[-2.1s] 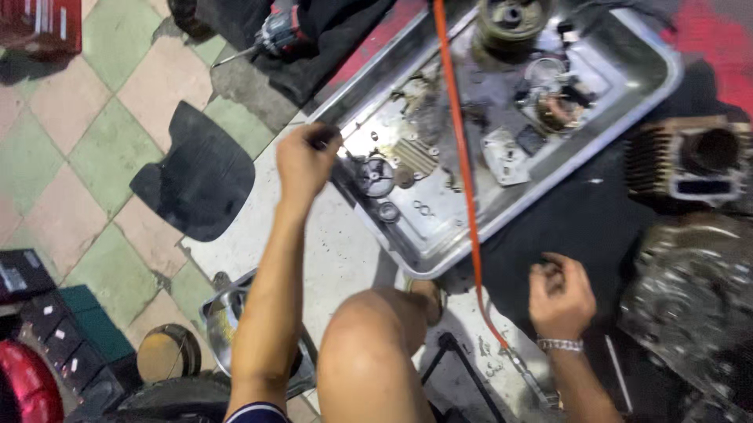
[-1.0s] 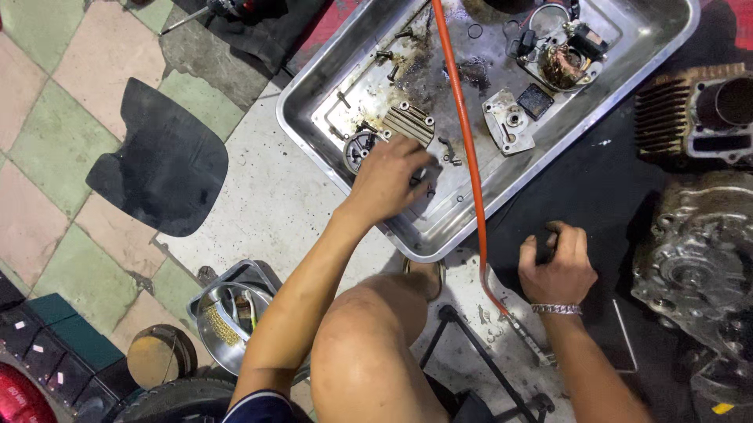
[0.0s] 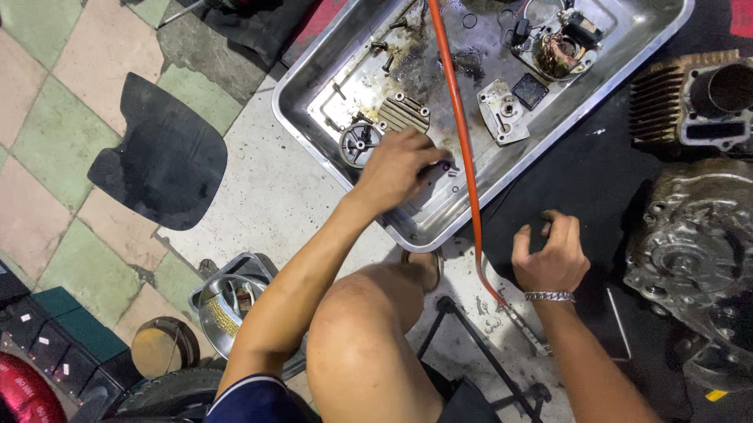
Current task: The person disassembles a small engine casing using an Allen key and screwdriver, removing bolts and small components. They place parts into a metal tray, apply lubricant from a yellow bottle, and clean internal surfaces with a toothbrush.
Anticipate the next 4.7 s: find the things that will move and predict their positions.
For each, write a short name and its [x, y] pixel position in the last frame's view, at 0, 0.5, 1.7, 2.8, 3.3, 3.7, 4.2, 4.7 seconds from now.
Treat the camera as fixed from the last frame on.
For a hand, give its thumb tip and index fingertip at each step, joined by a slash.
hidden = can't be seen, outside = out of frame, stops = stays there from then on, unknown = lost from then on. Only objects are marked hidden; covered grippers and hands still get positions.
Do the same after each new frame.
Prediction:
round metal cover: [360, 145] [360, 145] [401, 92] [414, 75] stops
small dark washers: [421, 181] [426, 183] [437, 180] stops
left hand: [433, 171]/[442, 155] [406, 192]/[419, 173] [377, 84]/[375, 76] [365, 135]/[359, 133] [418, 180]/[413, 161] [384, 150]/[382, 134] [393, 172]/[386, 160] [328, 118]/[323, 117]

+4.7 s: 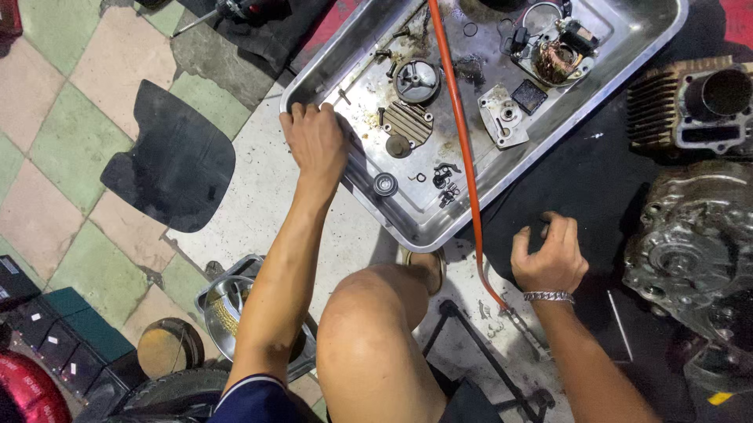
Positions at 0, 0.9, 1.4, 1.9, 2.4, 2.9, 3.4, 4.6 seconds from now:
bunch of dark bolts: hidden hidden [386, 47] [397, 53] [413, 21] [359, 101] [376, 118] [440, 185]
left hand: [334, 118]/[329, 117] [383, 116]/[387, 100] [388, 57]/[387, 33] [383, 64]/[391, 42] [394, 30]/[401, 20] [365, 111]/[359, 100] [375, 126]/[376, 118] [499, 109]/[505, 90]

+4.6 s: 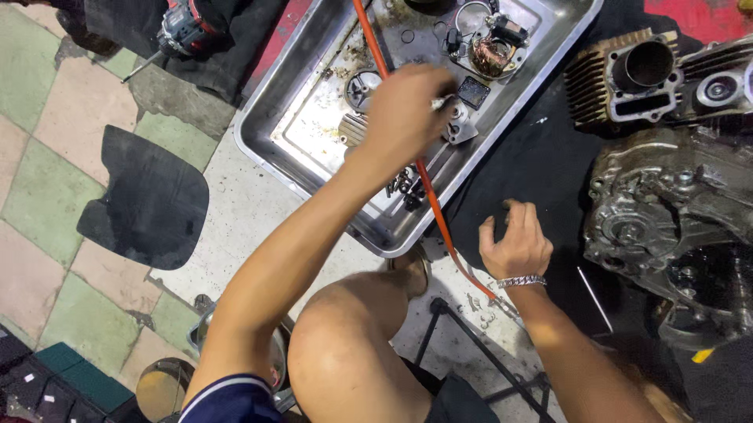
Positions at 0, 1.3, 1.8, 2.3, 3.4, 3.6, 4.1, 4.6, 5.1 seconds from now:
ball bearing: [348, 193] [348, 193] [332, 171] [328, 122] [320, 132] stops
left hand: [442, 109]/[444, 91] [337, 163]/[325, 149] [347, 182]/[328, 161] [339, 133]/[323, 109] outside [727, 377]/outside [641, 368]/[674, 321] [697, 392]/[697, 358] [669, 373]/[669, 339]
right hand: [493, 217]/[507, 203] [493, 219]/[507, 205] [494, 220]/[508, 208] [495, 217]/[508, 203] outside outside [658, 366]/[711, 308] [626, 313]/[675, 263] [606, 307]/[631, 261]

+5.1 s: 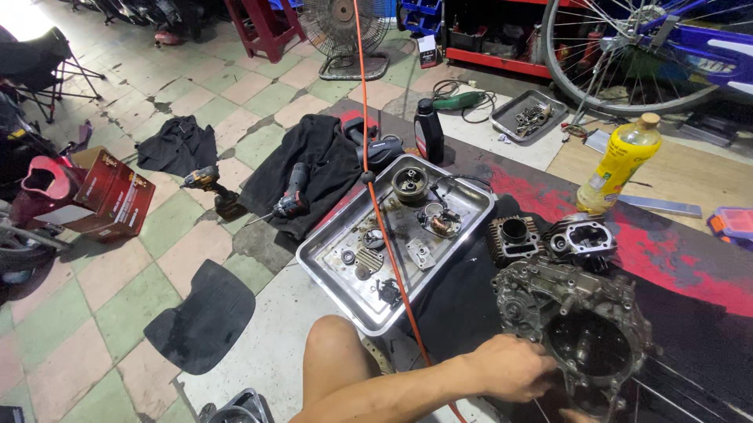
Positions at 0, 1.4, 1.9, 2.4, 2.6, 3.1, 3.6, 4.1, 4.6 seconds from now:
left hand: [544, 392]/[543, 373] [545, 404]/[546, 384] [545, 401]/[544, 381] [560, 414]/[562, 396] [555, 411]/[556, 394] [552, 413]/[555, 392] [554, 419]/[556, 396] [508, 400]/[521, 377] [530, 399]/[542, 389]
right hand: [550, 420]/[564, 384] [548, 421]/[556, 394] outside/[566, 410] outside outside outside outside outside outside

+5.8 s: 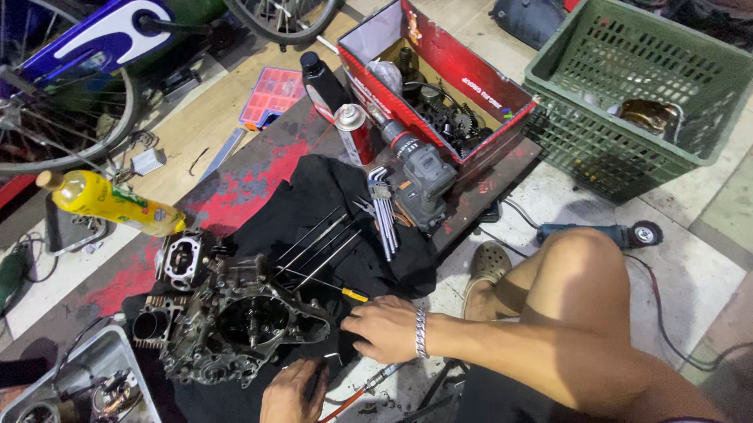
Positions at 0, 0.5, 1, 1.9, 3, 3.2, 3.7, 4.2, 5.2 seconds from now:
left hand: [323, 375]/[320, 357] [323, 377]/[318, 366] [324, 383]/[319, 372] [309, 412]/[300, 394] outside outside outside [174, 394]/[174, 398] [199, 389]/[191, 390]
right hand: [359, 349]/[352, 332] [358, 350]/[348, 332] [359, 355]/[351, 337] [333, 377]/[322, 354] [343, 398]/[334, 375] [340, 393]/[331, 372] [331, 369]/[322, 347] [330, 356]/[323, 334] [342, 352]/[332, 328]

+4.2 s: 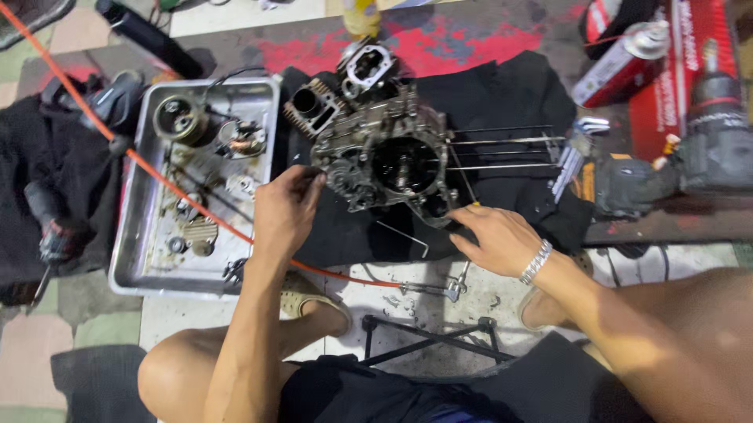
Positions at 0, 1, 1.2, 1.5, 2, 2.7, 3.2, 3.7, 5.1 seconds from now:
yellow plastic bottle: [361, 16] [361, 16] [361, 16] [372, 68] [394, 177] [432, 369] [456, 295] [441, 275] [439, 252]
metal engine casing: [386, 159] [386, 159] [395, 145] [385, 151] stops
left hand: [321, 178]/[315, 182] [341, 188]/[331, 185] [342, 84]/[327, 69] unknown
right hand: [453, 240]/[453, 217] [460, 244]/[459, 217] [458, 239]/[456, 212] [457, 243]/[454, 215] [461, 232]/[459, 204] [439, 386]/[410, 316] [442, 307]/[449, 259] [437, 294]/[450, 250] [438, 281]/[459, 243]

